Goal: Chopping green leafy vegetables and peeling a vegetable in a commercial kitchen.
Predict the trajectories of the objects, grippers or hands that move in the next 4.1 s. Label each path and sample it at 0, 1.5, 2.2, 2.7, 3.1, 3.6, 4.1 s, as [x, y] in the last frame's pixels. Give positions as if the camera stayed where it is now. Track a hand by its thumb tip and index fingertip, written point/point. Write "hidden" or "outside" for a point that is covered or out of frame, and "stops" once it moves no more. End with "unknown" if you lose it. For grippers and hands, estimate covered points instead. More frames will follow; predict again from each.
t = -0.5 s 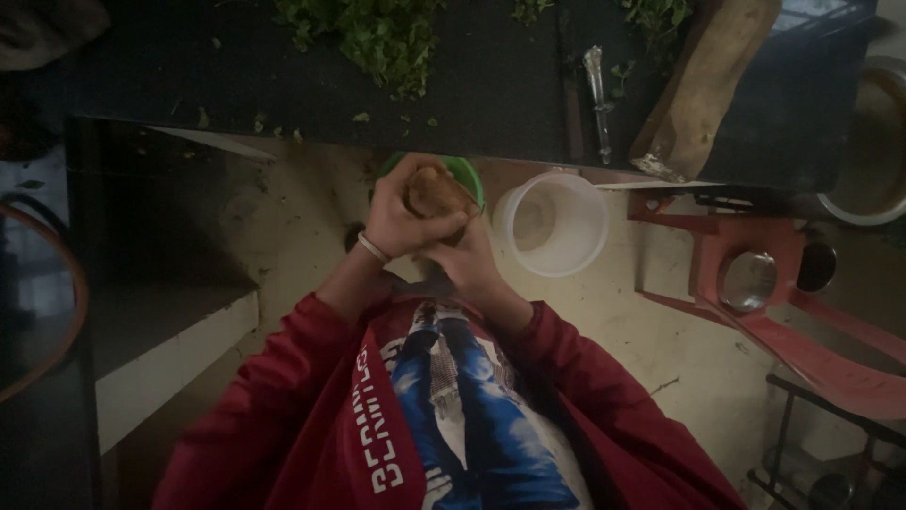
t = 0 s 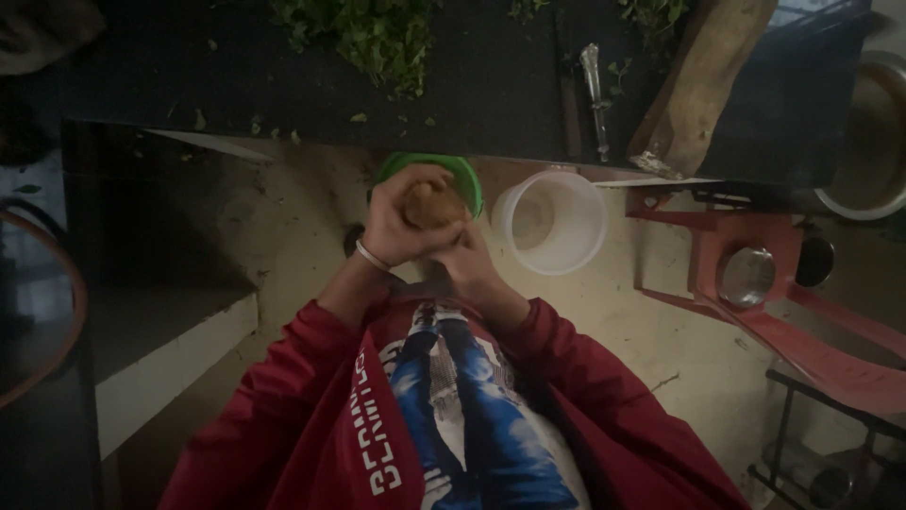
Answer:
brown fibrous coconut: [435, 205] [413, 198] [429, 207] [428, 222] [431, 240] [428, 226] [421, 211]
left hand: [458, 225]/[443, 181] [426, 206]/[413, 188] [435, 234]/[415, 192] [426, 254]/[421, 194] [416, 270]/[430, 199] [421, 257]/[427, 192] [418, 205]/[404, 175]
right hand: [420, 243]/[426, 197] [430, 241]/[440, 226] [430, 248]/[449, 195] [434, 254]/[430, 209] [433, 279]/[426, 220] [431, 275]/[446, 212] [426, 263]/[455, 199]

